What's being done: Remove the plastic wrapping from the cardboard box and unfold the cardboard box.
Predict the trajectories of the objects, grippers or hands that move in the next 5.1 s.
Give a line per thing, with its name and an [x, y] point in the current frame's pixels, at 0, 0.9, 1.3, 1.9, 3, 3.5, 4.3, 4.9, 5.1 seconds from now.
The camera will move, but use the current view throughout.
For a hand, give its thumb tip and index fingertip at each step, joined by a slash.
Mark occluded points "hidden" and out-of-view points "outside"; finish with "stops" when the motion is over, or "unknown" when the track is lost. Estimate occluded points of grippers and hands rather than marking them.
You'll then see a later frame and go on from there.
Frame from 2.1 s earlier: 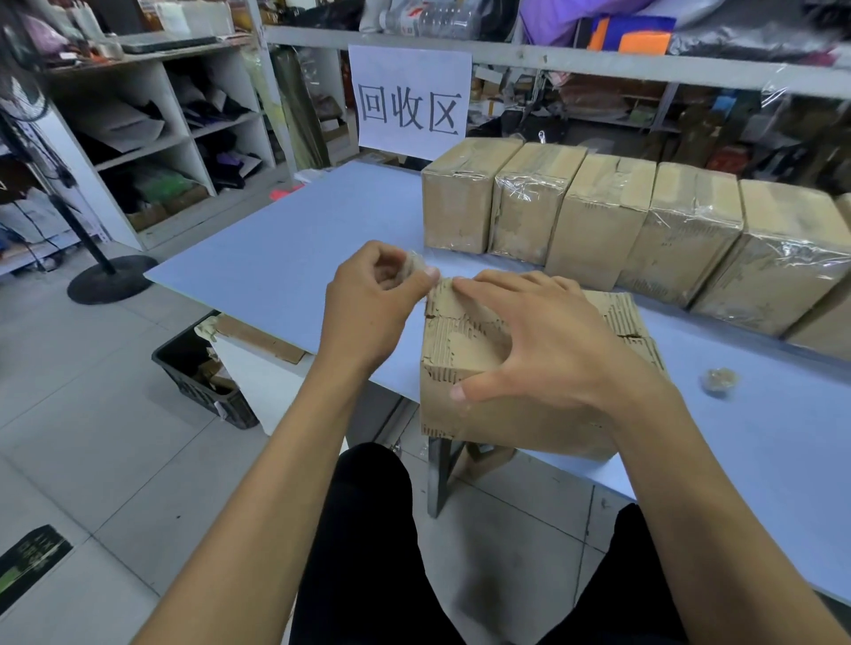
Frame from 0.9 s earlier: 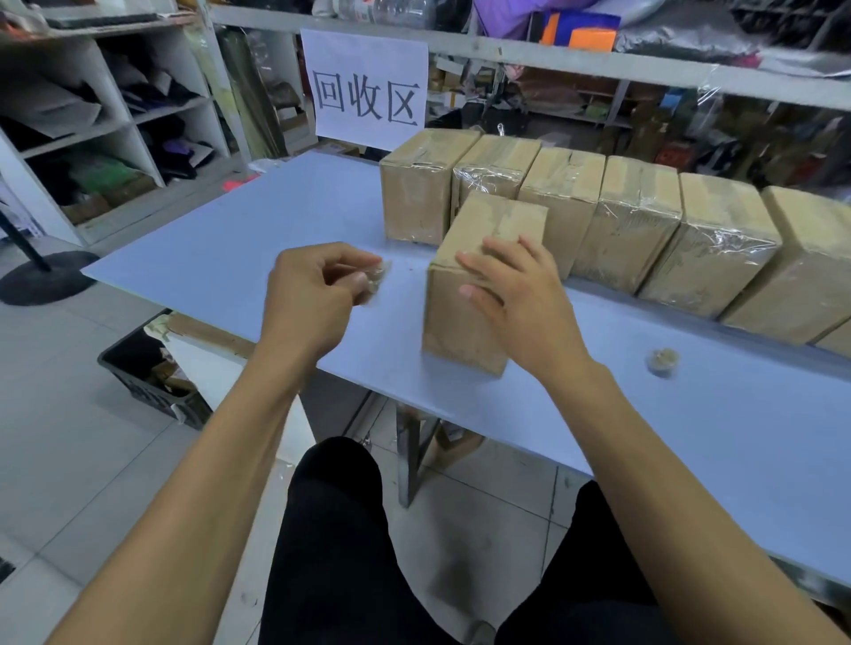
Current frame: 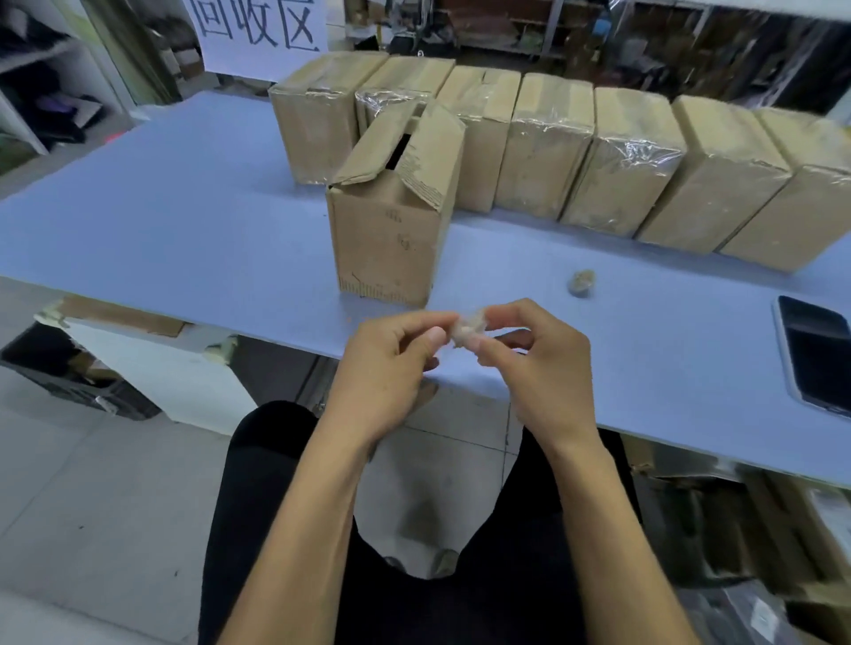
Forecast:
cardboard box with torn flaps: [396, 206] [396, 206] [396, 206] [385, 215] [434, 268] [423, 282] [409, 251] [416, 293] [413, 229]
crumpled clear tape: [468, 328] [599, 267] [582, 240] stops
left hand: [438, 331]/[465, 314] [516, 303]/[546, 290] [413, 288]/[442, 278] [373, 207]/[335, 189] [333, 243]/[345, 234] [344, 240]/[301, 251] [341, 268]/[287, 209] [272, 251]/[327, 267] [297, 305]/[317, 233]
right hand: [466, 336]/[476, 330] [598, 275]/[601, 277] [580, 256]/[583, 207] [404, 237]/[440, 199] [482, 312]/[487, 302] [461, 305]/[536, 233] [492, 276]/[527, 227] [540, 250]/[494, 279] [519, 299]/[511, 224]

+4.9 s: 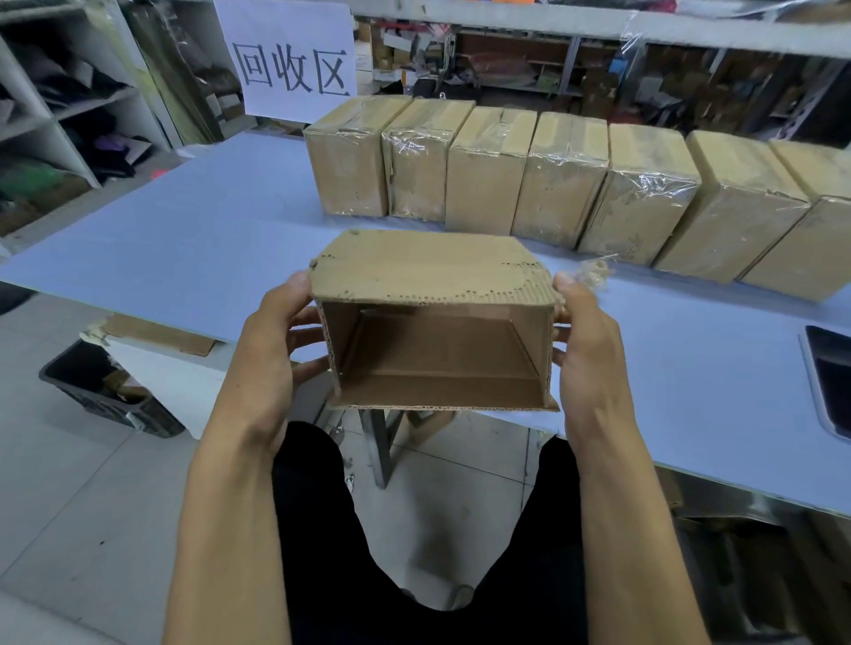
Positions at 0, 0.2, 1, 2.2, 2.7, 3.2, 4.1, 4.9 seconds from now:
cardboard box with torn flaps: [436, 317] [435, 256] [439, 247] [470, 252] [477, 279] [470, 268] [433, 279] [456, 315]
left hand: [307, 275]/[355, 290] [326, 325]/[346, 259] [371, 300]/[335, 240] [317, 265]/[355, 247] [425, 304]/[355, 281] [408, 299]/[347, 285] [338, 339]/[360, 308] [430, 364]/[422, 329]
right hand: [555, 276]/[511, 303] [536, 323]/[527, 252] [551, 269]/[549, 239] [559, 317]/[560, 260] [509, 291]/[566, 247] [516, 297]/[570, 258] [532, 342]/[506, 309] [541, 364]/[543, 352]

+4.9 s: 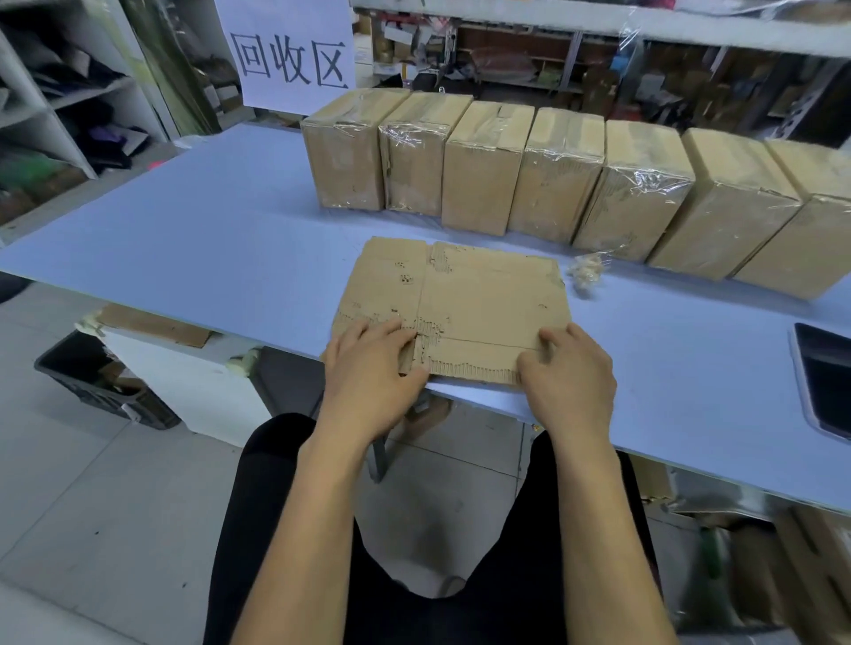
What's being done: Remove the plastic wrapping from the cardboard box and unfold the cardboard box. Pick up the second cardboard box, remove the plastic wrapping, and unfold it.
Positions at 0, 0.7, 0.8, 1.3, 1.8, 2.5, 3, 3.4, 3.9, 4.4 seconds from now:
cardboard box with torn flaps: [449, 309] [321, 288] [282, 281] [187, 226] [247, 160] [257, 154] stops
tape-wrapped cardboard box: [347, 149] [347, 149] [347, 149] [347, 149] [347, 149] [348, 138] [336, 191] [400, 272] [432, 280] [440, 283]
left hand: [423, 356]/[416, 322] [263, 323]/[235, 318] [225, 317]/[197, 321] [195, 252]/[143, 249] [235, 183]/[214, 180] [326, 131]/[320, 117] [299, 183]/[302, 178] [375, 269]/[357, 253] [405, 298]/[376, 242] [409, 299]/[381, 258]
right hand: [532, 357]/[534, 346] [364, 355]/[388, 311] [329, 340]/[347, 301] [250, 263]/[258, 254] [260, 199]/[272, 202] [350, 184]/[383, 155] [343, 197]/[367, 184] [428, 290]/[446, 248] [461, 308]/[488, 282] [485, 320]/[500, 278]

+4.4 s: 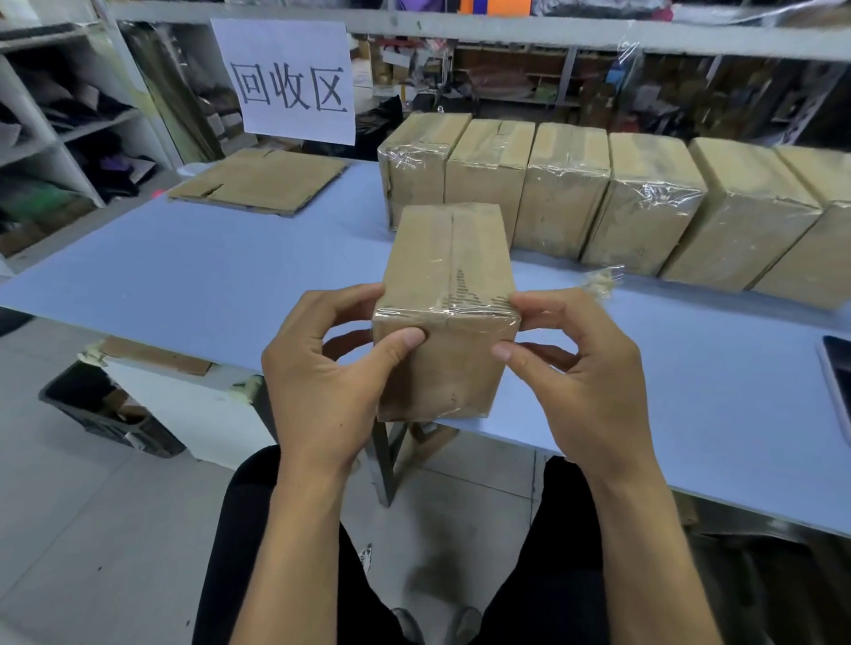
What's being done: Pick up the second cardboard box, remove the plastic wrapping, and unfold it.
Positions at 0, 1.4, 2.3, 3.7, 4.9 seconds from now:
tape-wrapped cardboard box: [445, 309] [437, 297] stops
left hand: [413, 329]/[382, 288] [467, 314]/[429, 312] [470, 272]/[426, 299] [429, 327]/[482, 276] [466, 306]/[463, 286]
right hand: [495, 348]/[510, 305] [481, 347]/[485, 308] [483, 357]/[489, 307] [475, 320]/[488, 296] [469, 338]/[483, 295]

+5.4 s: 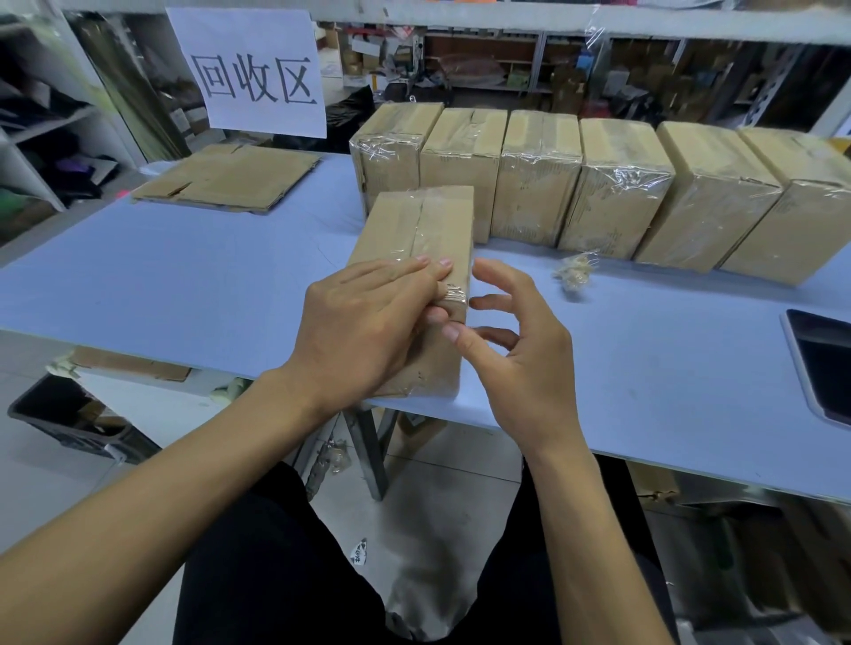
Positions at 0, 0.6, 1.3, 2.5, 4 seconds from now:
tape-wrapped cardboard box: [410, 290] [442, 301] [442, 293] stops
left hand: [429, 291]/[435, 268] [395, 338]/[381, 312] [450, 314]/[449, 301] [457, 304]/[444, 299] [431, 290]/[440, 288]
right hand: [449, 325]/[471, 267] [451, 339]/[460, 298] [448, 344]/[463, 302] [449, 340]/[465, 298] [452, 335]/[466, 296]

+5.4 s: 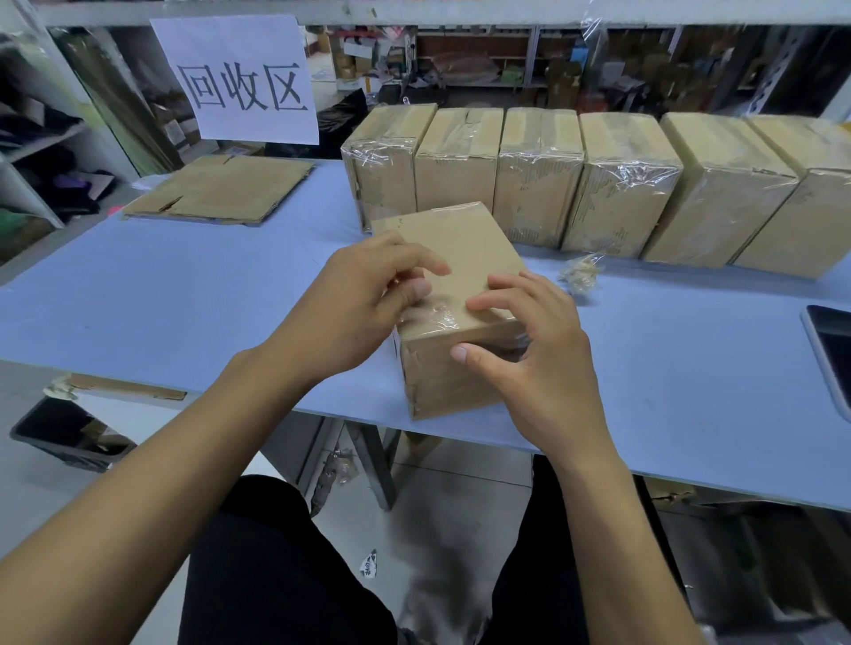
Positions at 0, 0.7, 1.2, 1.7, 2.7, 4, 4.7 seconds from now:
tape-wrapped cardboard box: [449, 306] [435, 311] [434, 314] [433, 313] [425, 307] stops
left hand: [424, 284]/[442, 281] [464, 314]/[466, 325] [457, 304]/[458, 320] [436, 305]/[442, 316] [428, 398]/[435, 405] [437, 362]/[450, 352] [447, 366]/[442, 350]
right hand: [456, 350]/[470, 310] [506, 342]/[488, 300] [525, 342]/[489, 301] [483, 351]/[482, 297] [439, 349]/[466, 295] [477, 379]/[467, 297] [453, 331]/[458, 347]

